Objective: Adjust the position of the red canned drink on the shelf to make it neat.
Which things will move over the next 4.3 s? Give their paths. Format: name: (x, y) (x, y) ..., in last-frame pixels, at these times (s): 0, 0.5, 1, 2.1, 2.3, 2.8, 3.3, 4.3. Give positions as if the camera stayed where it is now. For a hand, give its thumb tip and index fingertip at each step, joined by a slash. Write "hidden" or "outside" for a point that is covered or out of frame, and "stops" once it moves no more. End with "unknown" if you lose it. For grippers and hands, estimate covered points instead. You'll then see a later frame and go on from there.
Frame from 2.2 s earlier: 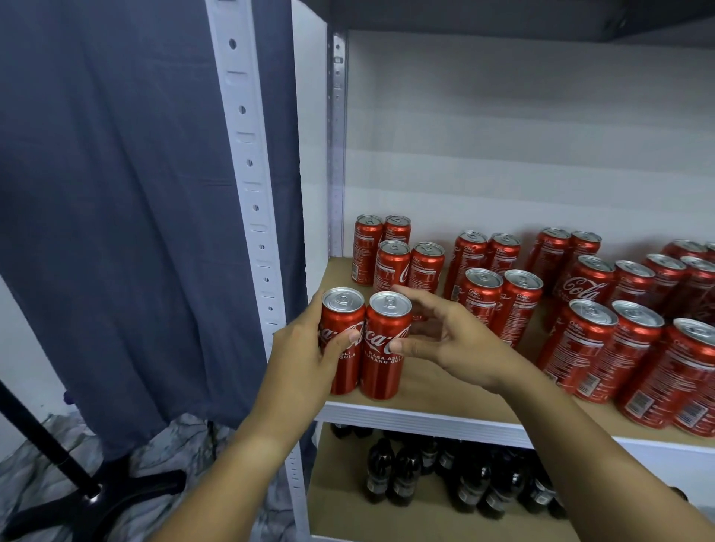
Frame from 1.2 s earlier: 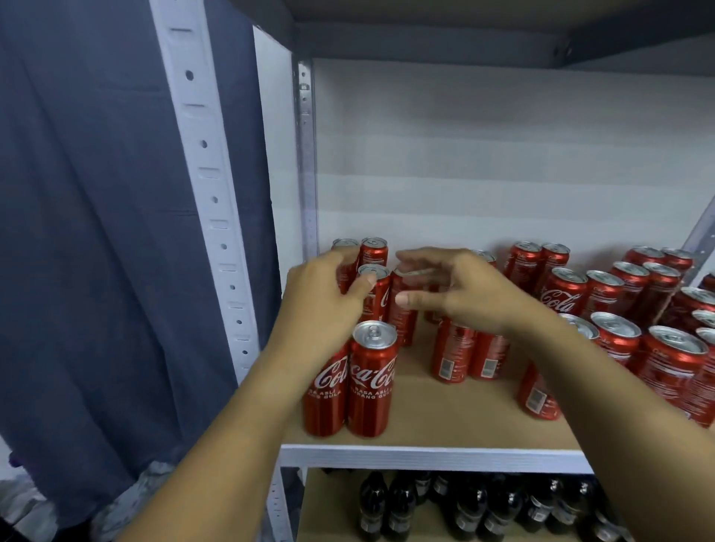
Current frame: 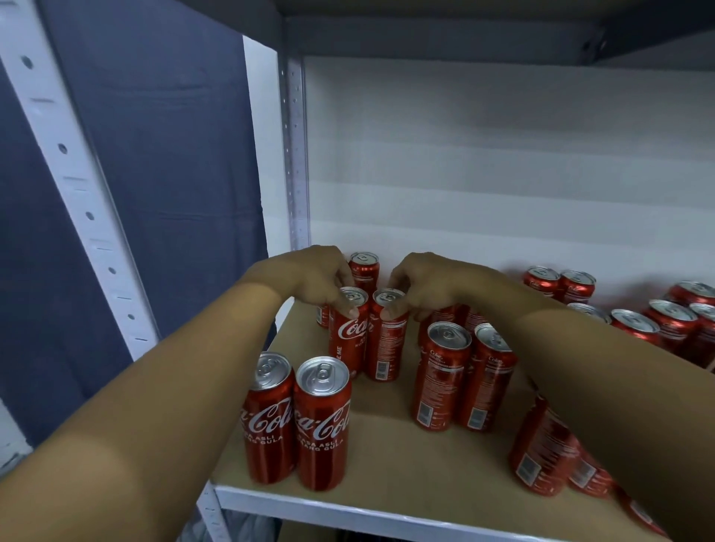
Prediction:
red Coca-Cola can: (349, 331) (344, 331) (344, 331) (341, 330) (342, 331) (339, 331) (303, 336) (293, 339)
red Coca-Cola can: (387, 335) (382, 337) (381, 338) (379, 340) (379, 340) (377, 342) (344, 346) (335, 344)
left hand: (359, 316)/(354, 295) (350, 317)/(356, 293) (353, 319)/(353, 295) (354, 318)/(356, 290) (352, 317)/(360, 293) (353, 316)/(349, 293) (313, 328)/(312, 306) (302, 329)/(307, 306)
right hand: (384, 317)/(391, 302) (379, 322)/(379, 303) (374, 322)/(381, 299) (369, 326)/(371, 297) (377, 323)/(368, 294) (374, 329)/(369, 301) (339, 340)/(334, 312) (324, 345)/(326, 319)

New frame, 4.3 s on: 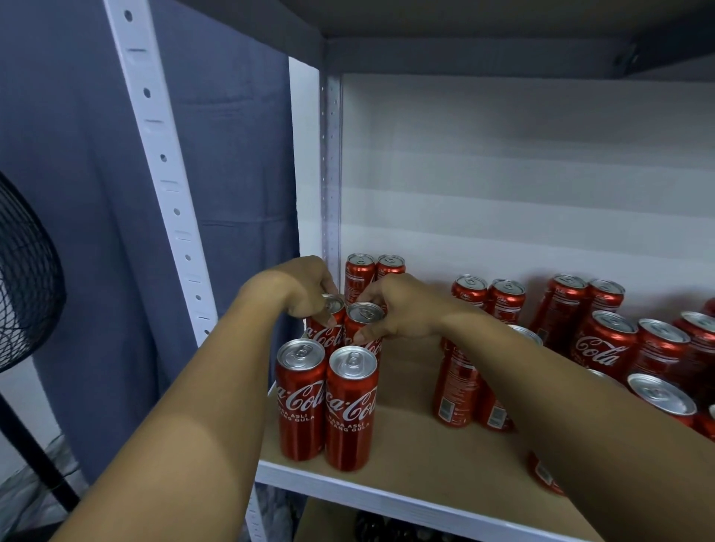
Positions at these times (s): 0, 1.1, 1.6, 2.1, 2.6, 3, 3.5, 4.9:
red Coca-Cola can: (324, 332) (331, 326) (340, 314) stops
red Coca-Cola can: (359, 278) (359, 278) (359, 278) (370, 262) (370, 265) (372, 266) (369, 269) (352, 276)
left hand: (333, 323)/(338, 302) (337, 318)/(341, 301) (364, 255)/(354, 237) (364, 269)/(354, 267) (358, 274)/(361, 262) (365, 274)/(363, 263) (355, 274)/(363, 257) (345, 281)/(354, 265)
right hand: (353, 338)/(355, 315) (354, 330)/(357, 306) (389, 260)/(397, 240) (394, 275)/(391, 266) (386, 281)/(383, 266) (387, 285)/(388, 271) (389, 283)/(388, 261) (371, 286)/(370, 270)

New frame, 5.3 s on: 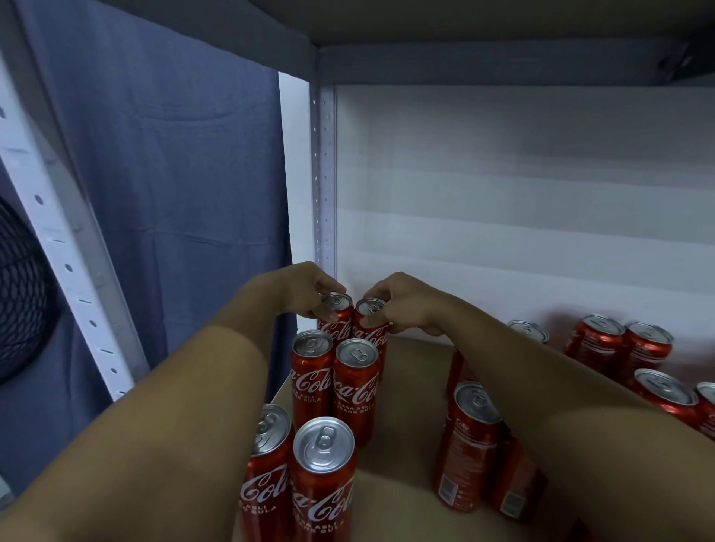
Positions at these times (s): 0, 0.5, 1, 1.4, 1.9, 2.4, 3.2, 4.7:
red Coca-Cola can: (370, 329) (385, 359) stops
red Coca-Cola can: (467, 448) (467, 448) (467, 448) (468, 448) (463, 444) (458, 446) (449, 447) (436, 493)
red Coca-Cola can: (518, 473) (518, 473) (518, 473) (531, 463) (523, 462) (516, 460) (507, 465) (498, 504)
left hand: (334, 318)/(345, 295) (338, 308)/(340, 270) (464, 344)/(466, 329) (503, 442)/(487, 396) (504, 438)/(478, 389) (490, 444)/(477, 397) (463, 440)/(483, 390) (467, 520)/(458, 451)
right hand: (364, 325)/(364, 309) (364, 326)/(374, 286) (468, 349)/(469, 335) (523, 441)/(529, 399) (515, 448)/(528, 399) (512, 446)/(517, 398) (527, 468)/(495, 388) (509, 521)/(491, 455)

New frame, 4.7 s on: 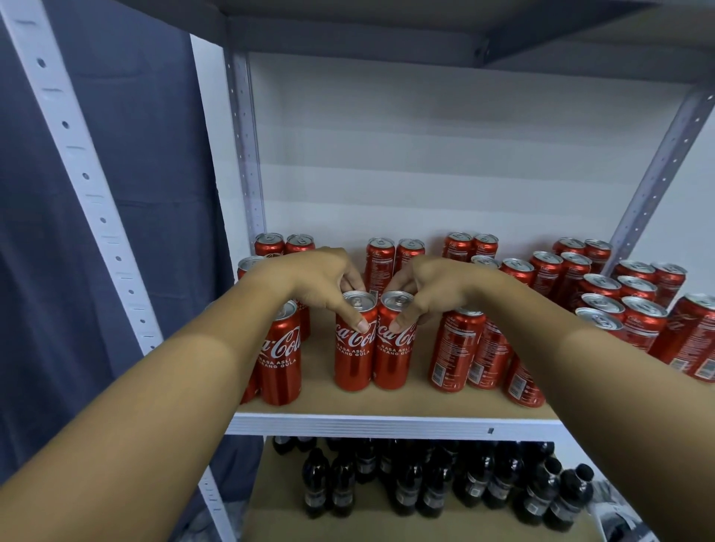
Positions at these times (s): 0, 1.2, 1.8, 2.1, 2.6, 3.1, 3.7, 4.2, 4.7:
red Coca-Cola can: (355, 342) (352, 353) stops
red Coca-Cola can: (410, 256) (410, 256) (410, 256) (410, 256) (412, 261) (414, 262) (415, 265) (413, 269) (413, 272)
left hand: (369, 329)/(364, 306) (364, 339)/(362, 316) (379, 255)/(375, 254) (379, 244)/(369, 231) (389, 253)/(376, 246) (393, 254)/(379, 246) (386, 257)/(387, 247) (380, 258)/(386, 243) (377, 259)/(387, 243)
right hand: (393, 329)/(385, 306) (394, 342)/(380, 318) (402, 269)/(400, 254) (413, 251)/(416, 232) (409, 254)/(413, 244) (411, 256)/(411, 247) (413, 257)/(405, 244) (415, 260)/(399, 241) (409, 260)/(400, 242)

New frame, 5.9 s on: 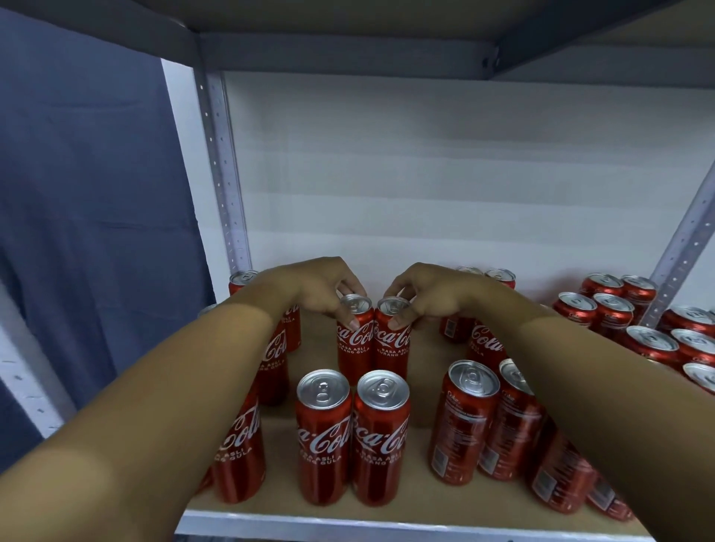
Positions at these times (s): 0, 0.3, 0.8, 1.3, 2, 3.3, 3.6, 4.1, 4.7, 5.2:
red Coca-Cola can: (355, 339) (342, 345) stops
red Coca-Cola can: (392, 340) (380, 345) stops
red Coca-Cola can: (464, 422) (464, 422) (464, 422) (464, 422) (460, 422) (452, 420) stops
red Coca-Cola can: (511, 421) (511, 421) (511, 421) (511, 421) (505, 410) (493, 416) stops
left hand: (359, 327)/(369, 304) (345, 336)/(357, 311) (340, 337)/(355, 311) (352, 334)/(364, 285) (498, 404)/(471, 355) (476, 405)/(466, 366) (477, 407)/(467, 356) (480, 402)/(466, 357) (479, 399)/(461, 358) (470, 410)/(464, 357)
right hand: (393, 327)/(386, 303) (380, 336)/(374, 312) (376, 337)/(372, 311) (385, 336)/(387, 297) (517, 393)/(503, 344) (506, 416)/(500, 367) (510, 417)/(482, 354) (503, 414)/(484, 352) (500, 407)/(482, 359) (510, 414)/(490, 364)

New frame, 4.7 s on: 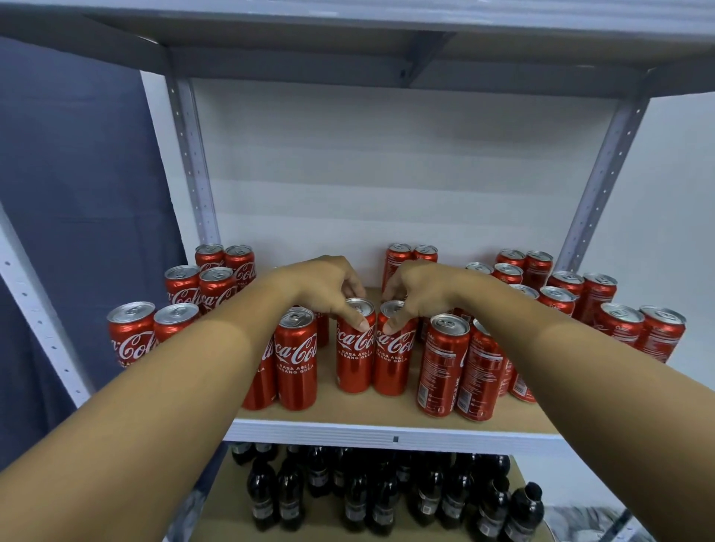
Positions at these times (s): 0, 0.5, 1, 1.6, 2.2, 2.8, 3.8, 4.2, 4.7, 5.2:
red Coca-Cola can: (355, 346) (357, 345) (357, 323) (342, 294) (308, 265) (294, 263) stops
red Coca-Cola can: (393, 349) (394, 348) (388, 330) (369, 301) (337, 281) (322, 267) (323, 261) stops
left hand: (368, 326)/(366, 302) (362, 334)/(369, 302) (360, 312)/(369, 284) (346, 282)/(357, 261) (308, 270)/(321, 251) (293, 265)/(309, 246) (300, 255)/(312, 230) (375, 280)/(385, 261) (461, 341)/(449, 320) (467, 341)/(455, 323)
right hand: (383, 332)/(384, 304) (391, 337)/(388, 307) (385, 315)/(382, 291) (365, 290)/(364, 270) (332, 271)/(329, 253) (318, 263)/(316, 248) (331, 264)/(328, 236) (401, 274)/(386, 270) (488, 335)/(469, 320) (494, 354)/(466, 318)

